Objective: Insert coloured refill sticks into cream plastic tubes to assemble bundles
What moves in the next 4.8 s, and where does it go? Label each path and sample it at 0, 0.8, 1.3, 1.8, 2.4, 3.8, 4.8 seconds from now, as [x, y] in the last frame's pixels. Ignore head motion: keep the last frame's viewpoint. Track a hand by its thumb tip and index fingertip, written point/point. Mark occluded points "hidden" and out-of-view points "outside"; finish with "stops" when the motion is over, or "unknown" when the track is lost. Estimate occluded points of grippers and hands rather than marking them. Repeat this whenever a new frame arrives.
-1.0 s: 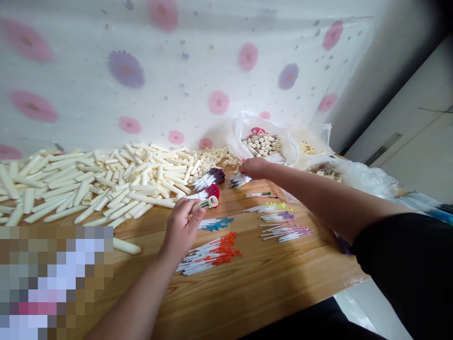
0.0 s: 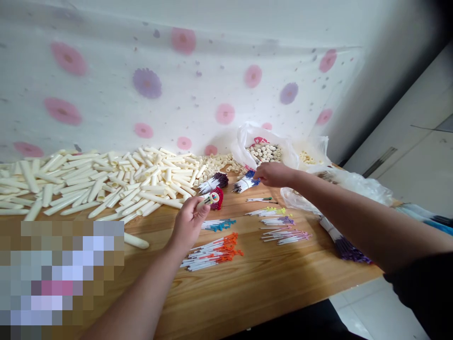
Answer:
cream pen tube with coloured refills: [209, 199] [209, 216] [206, 222] [212, 219] [215, 220] [216, 211] [211, 216]
blue-tipped refill stick: hidden [228, 214] [230, 222] [259, 221] [241, 223] [222, 210] hidden
left hand: [209, 204]/[208, 205] [225, 219]/[224, 226] [229, 226]/[228, 231] [222, 216]/[221, 215] [223, 217]/[223, 215] [218, 212]/[214, 206] [226, 217]/[213, 226]

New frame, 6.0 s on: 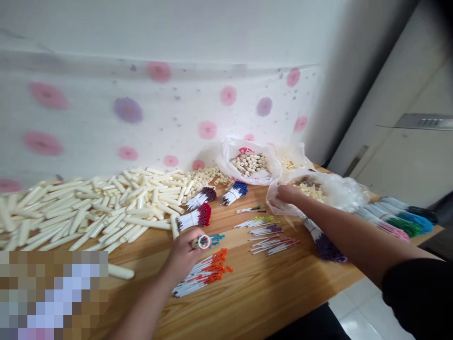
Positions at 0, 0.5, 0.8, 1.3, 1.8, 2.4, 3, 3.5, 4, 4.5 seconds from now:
cream pen tube with coloured refills: [200, 243] [209, 244] [212, 242] [217, 246] [187, 235] [185, 236] [195, 241] [200, 243] [204, 244] [203, 236]
cream plunger cap: hidden hidden hidden hidden [211, 229] [211, 232] [215, 226] [217, 236] [213, 239] [216, 232]
left hand: [209, 240]/[205, 249] [211, 249]/[206, 254] [213, 249]/[207, 255] [218, 251]/[214, 256] [210, 233]/[210, 234] [209, 236]/[207, 238] [207, 236]/[206, 241] [199, 242]/[206, 240] [199, 244]/[205, 241] [207, 237]/[200, 227]

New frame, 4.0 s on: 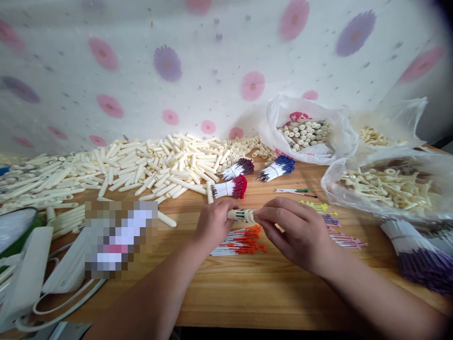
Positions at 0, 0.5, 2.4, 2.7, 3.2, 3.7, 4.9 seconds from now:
cream pen tube with coloured refills: [238, 215] [238, 208] [242, 199] [243, 202] [242, 207] [243, 211] [249, 219]
cream plunger cap: [251, 216] [254, 208] [249, 192] [249, 189] [247, 190] [248, 189] [258, 201]
left hand: [232, 214]/[239, 212] [243, 210]/[235, 197] [242, 205]/[245, 206] [248, 208]/[252, 214] [245, 209]/[252, 218] [244, 209]/[251, 220] [251, 216]/[260, 230]
right hand: [261, 222]/[255, 220] [265, 214]/[261, 213] [370, 172]/[361, 172] [289, 200]/[277, 185] [263, 213]/[250, 193] [265, 217]/[253, 199] [271, 209]/[260, 195]

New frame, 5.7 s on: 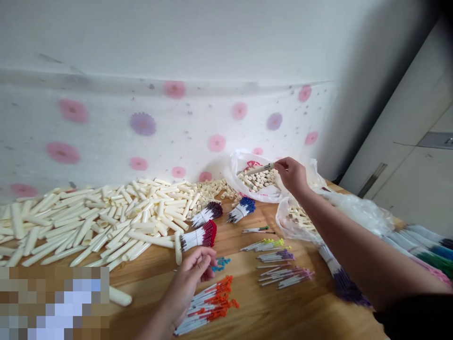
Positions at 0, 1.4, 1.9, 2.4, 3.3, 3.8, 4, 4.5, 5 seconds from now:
plain cream pen tube: hidden hidden [192, 213] [192, 212] [216, 262] [222, 260] [215, 265] [233, 280] [231, 285]
slotted cream pen top: hidden hidden hidden hidden [234, 245] [237, 243] [235, 249] [248, 273] [248, 276]
left hand: [212, 254]/[216, 257] [212, 264]/[215, 272] [211, 263]/[214, 270] [193, 249]/[198, 255] [217, 268]/[217, 268] [217, 268]/[216, 269] [220, 272]/[220, 263] [237, 287]/[236, 287] [237, 289]/[232, 300]
right hand: [276, 164]/[275, 165] [197, 206]/[196, 201] [195, 213]/[194, 209] [193, 212]/[193, 207] [236, 255]/[227, 238] [235, 254]/[234, 232] [232, 261]/[234, 245] [251, 246]/[229, 225] [248, 251]/[226, 224]

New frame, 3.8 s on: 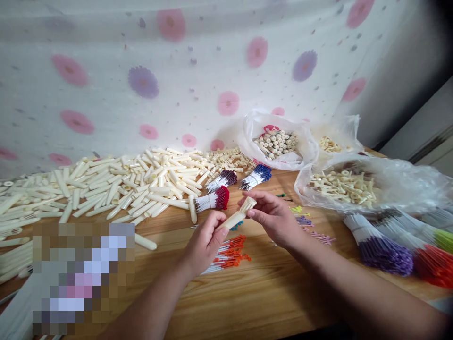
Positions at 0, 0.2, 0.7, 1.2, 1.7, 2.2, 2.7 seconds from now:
plain cream pen tube: [232, 221] [226, 225] [243, 239] [242, 243] [243, 246] [227, 230] [233, 241]
slotted cream pen top: [248, 205] [246, 212] [260, 234] [260, 237] [259, 243] [236, 225] [241, 229]
left hand: [227, 227]/[227, 228] [231, 231]/[231, 224] [248, 245]/[246, 245] [247, 247]/[242, 255] [249, 250]/[242, 259] [234, 227]/[233, 239] [240, 234]/[239, 248]
right hand: [247, 215]/[246, 194] [243, 222]/[245, 207] [265, 207]/[239, 186] [262, 212]/[236, 187] [255, 220]/[232, 194] [245, 231]/[230, 220] [238, 218]/[245, 216]

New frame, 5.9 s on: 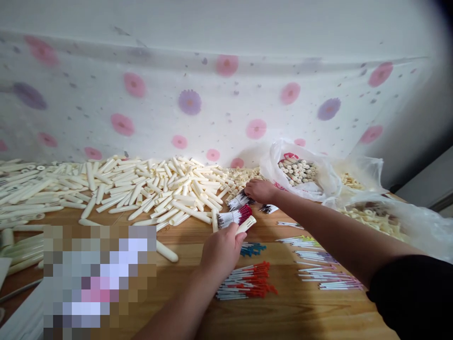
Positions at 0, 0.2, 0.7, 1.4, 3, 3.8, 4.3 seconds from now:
plain cream pen tube: [241, 230] [244, 232] [245, 236] [227, 220] [248, 248] [258, 247] [257, 245]
slotted cream pen top: [250, 222] [253, 225] [254, 229] [233, 206] [257, 251] [272, 252] [273, 245]
dark maroon-tipped refill stick: hidden hidden hidden [257, 207] [334, 261] [283, 254] [273, 247]
left hand: [241, 233]/[237, 237] [243, 236]/[239, 239] [246, 239]/[241, 241] [238, 224]/[234, 224] [264, 249]/[258, 250] [271, 257]/[265, 242] [269, 249]/[261, 240]
right hand: [248, 194]/[249, 195] [248, 196]/[249, 197] [252, 199]/[244, 199] [267, 203]/[259, 207] [358, 267]/[376, 263] [292, 258]/[293, 258] [291, 248]/[287, 246]

